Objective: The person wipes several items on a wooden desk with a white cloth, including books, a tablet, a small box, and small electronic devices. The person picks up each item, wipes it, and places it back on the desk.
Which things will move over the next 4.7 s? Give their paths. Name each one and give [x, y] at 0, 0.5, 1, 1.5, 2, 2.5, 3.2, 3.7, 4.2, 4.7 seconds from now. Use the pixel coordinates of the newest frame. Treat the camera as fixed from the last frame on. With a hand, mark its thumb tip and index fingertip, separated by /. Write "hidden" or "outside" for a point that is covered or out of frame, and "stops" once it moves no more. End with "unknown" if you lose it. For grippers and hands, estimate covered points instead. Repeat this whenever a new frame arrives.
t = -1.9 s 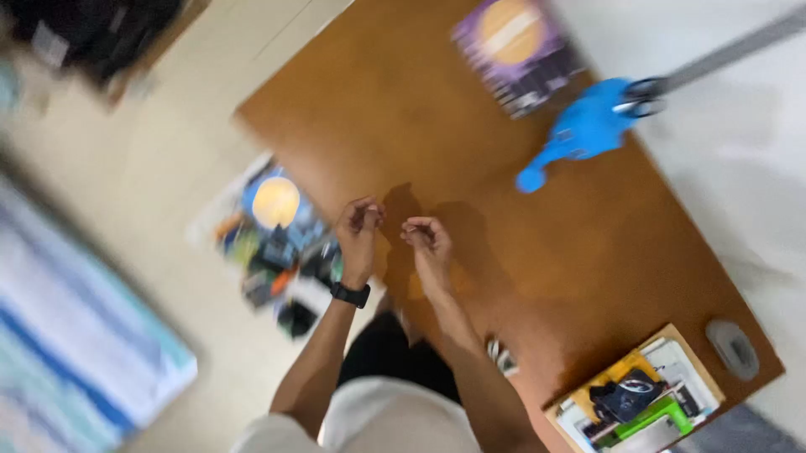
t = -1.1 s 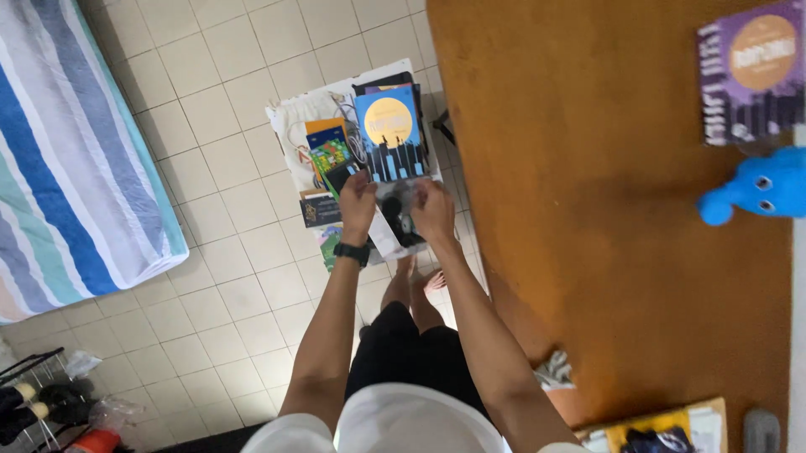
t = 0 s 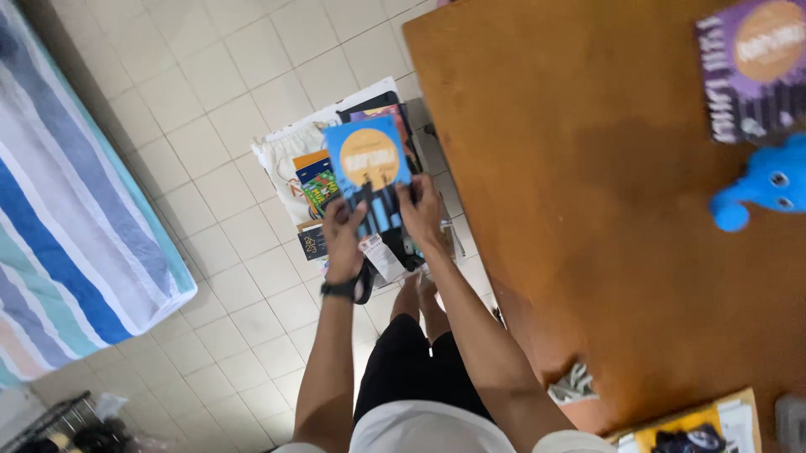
blue Rapijali book: [371, 174] [527, 365] [624, 449] outside outside outside outside outside outside [709, 451]
white cloth: [573, 384] [573, 384] [625, 415] outside outside outside outside outside [705, 432] [661, 395]
left hand: [364, 202]/[353, 197] [515, 364]/[501, 333] [622, 434]/[606, 388] outside outside outside/[651, 439] outside outside outside outside/[688, 398]
right hand: [401, 182]/[407, 185] [579, 384]/[584, 364] [632, 429]/[645, 423] outside outside outside outside outside outside outside/[722, 450]

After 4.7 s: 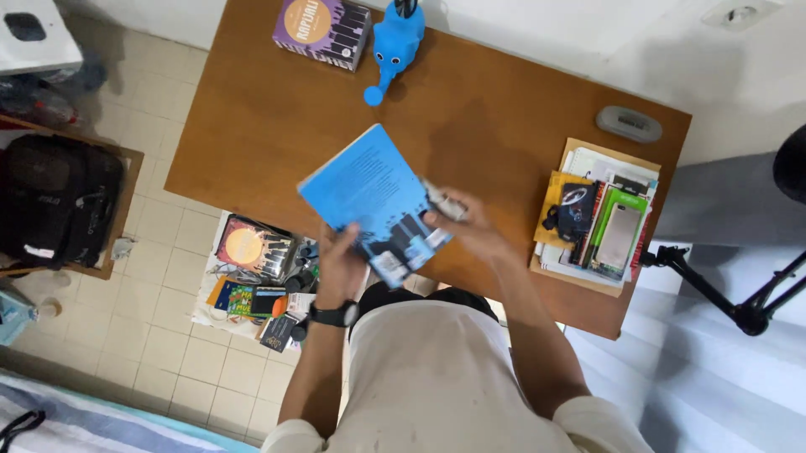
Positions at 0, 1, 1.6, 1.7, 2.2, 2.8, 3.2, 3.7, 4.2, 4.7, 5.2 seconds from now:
blue Rapijali book: [375, 205] [416, 205] [443, 246] [453, 255] [461, 262] [399, 178] [323, 144] [311, 82] [322, 25] [329, 18] [327, 20]
white cloth: [443, 201] [430, 208] [432, 212] [449, 202] [478, 203] [489, 220] stops
left hand: [358, 221]/[337, 195] [387, 220]/[383, 218] [444, 269]/[433, 249] [450, 275]/[446, 267] [454, 284]/[445, 275] [442, 246]/[433, 199] [299, 165]/[283, 138] [216, 86]/[245, 83] [271, 25]/[260, 23] [284, 23]/[272, 19] [279, 26]/[264, 23]
right hand: [426, 219]/[435, 195] [461, 228]/[446, 201] [453, 246]/[453, 206] [485, 234]/[482, 196] [503, 208]/[491, 211] [437, 202]/[451, 169] [363, 165]/[373, 135] [330, 63]/[343, 57] [336, 31]/[355, 26] [331, 36]/[357, 19] [335, 47]/[361, 22]

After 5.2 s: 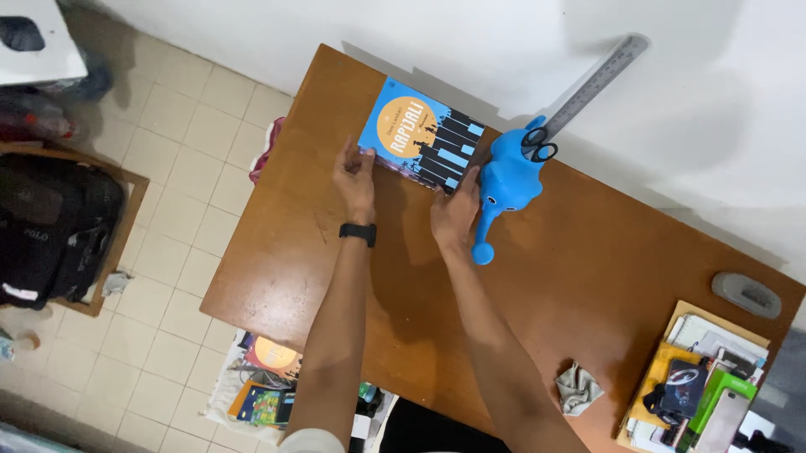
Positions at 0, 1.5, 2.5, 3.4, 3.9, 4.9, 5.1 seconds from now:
red and orange Rapijali book: [276, 356] [274, 349] [278, 333] [394, 433] outside outside outside
white cloth: [577, 389] [577, 389] [577, 389] [577, 389] [575, 390] outside [577, 439]
left hand: [370, 147]/[349, 136] [275, 389]/[268, 381] [271, 363]/[259, 367] outside outside outside outside
right hand: [439, 187]/[477, 164] [291, 378]/[288, 367] [280, 347]/[295, 328] outside/[445, 442] [582, 412]/[582, 399] outside outside

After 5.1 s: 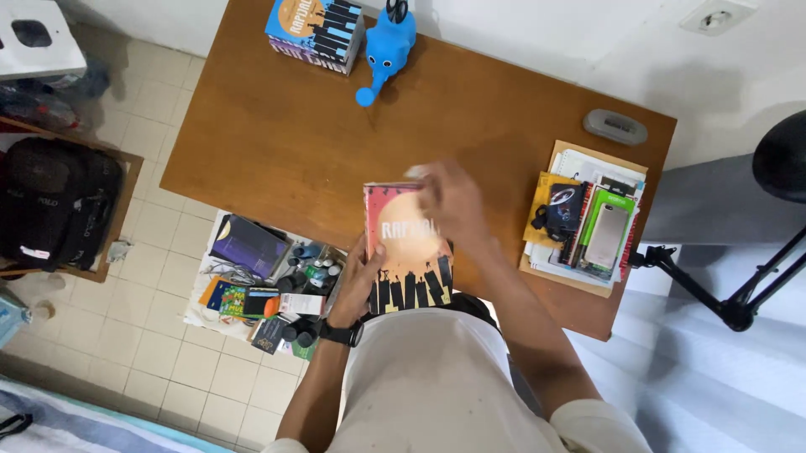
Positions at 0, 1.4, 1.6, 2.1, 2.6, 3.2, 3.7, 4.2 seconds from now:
red and orange Rapijali book: [408, 248] [394, 208] [383, 218] [407, 231] [407, 239] [418, 225] [404, 244] [361, 214]
white cloth: [419, 174] hidden hidden hidden [443, 179] [391, 200] [425, 174] [428, 213]
left hand: [380, 240]/[385, 224] [334, 193]/[367, 184] [351, 201]/[373, 190] [390, 215]/[385, 194] [385, 223]/[370, 202] [357, 219]/[375, 206] [374, 230]/[379, 224] [323, 207]/[311, 213]
right hand: [419, 186]/[421, 178] [436, 204]/[427, 196] [422, 213]/[412, 212] [393, 253]/[414, 203] [424, 219]/[442, 178] [380, 247]/[363, 221] [392, 211]/[374, 185] [430, 229]/[424, 204]

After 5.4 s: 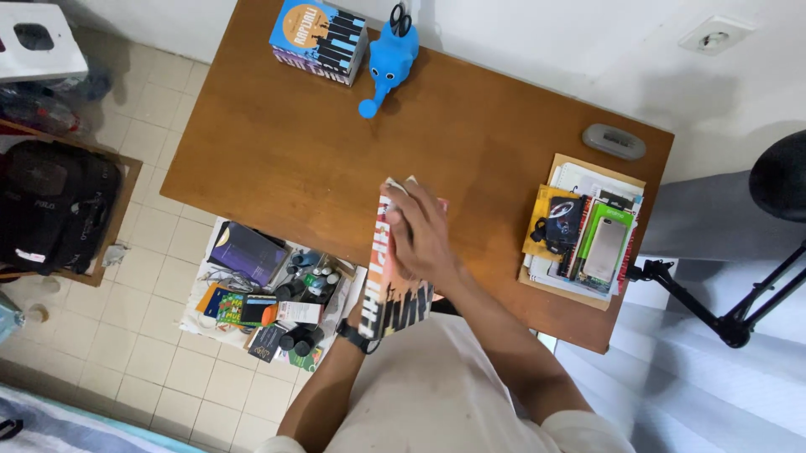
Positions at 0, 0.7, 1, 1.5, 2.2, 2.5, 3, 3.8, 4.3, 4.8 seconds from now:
red and orange Rapijali book: [401, 262] [407, 253] [438, 248] [410, 244] [322, 120] [311, 54] [322, 27] [325, 24] [316, 28] [316, 28]
white cloth: [398, 187] [446, 238] [468, 228] [450, 221] [477, 239] stops
left hand: [373, 220]/[377, 201] [379, 222]/[415, 210] [445, 259]/[417, 228] [421, 255]/[395, 241] [306, 110]/[300, 114] [263, 56]/[240, 58] [281, 26]/[267, 27] [287, 28]/[269, 25] [281, 177]/[275, 175] [279, 310]/[271, 304]
right hand: [391, 214]/[385, 186] [429, 252]/[444, 218] [473, 241]/[484, 209] [470, 261]/[464, 227] [345, 139]/[359, 134] [322, 50]/[339, 40] [330, 12]/[351, 16] [328, 32]/[354, 22] [333, 189]/[325, 178] [292, 288]/[281, 289]

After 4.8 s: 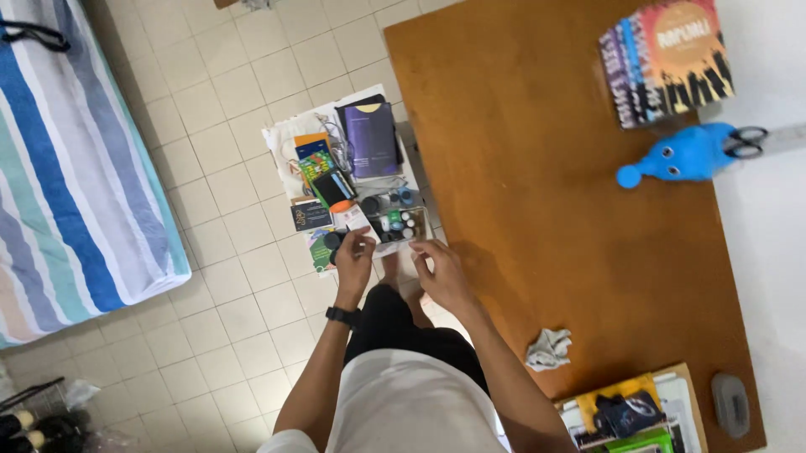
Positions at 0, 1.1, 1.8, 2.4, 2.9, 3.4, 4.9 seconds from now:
dark purple book with yellow semicircle: [371, 140] [365, 122] [351, 102] [478, 264] [559, 370] [588, 419] [654, 389]
white cloth: [548, 349] [548, 349] [548, 349] [548, 349] [563, 351] [618, 349] [606, 374]
left hand: [370, 240]/[369, 228] [368, 143]/[351, 143] [356, 120]/[343, 125] [468, 271]/[459, 239] [554, 351]/[540, 314] [585, 393]/[581, 355] [639, 347]/[627, 359]
right hand: [416, 257]/[407, 247] [375, 147]/[394, 148] [361, 122]/[374, 126] [531, 302]/[538, 303] [575, 392]/[598, 377] [646, 407]/[685, 393] [626, 438]/[644, 425]

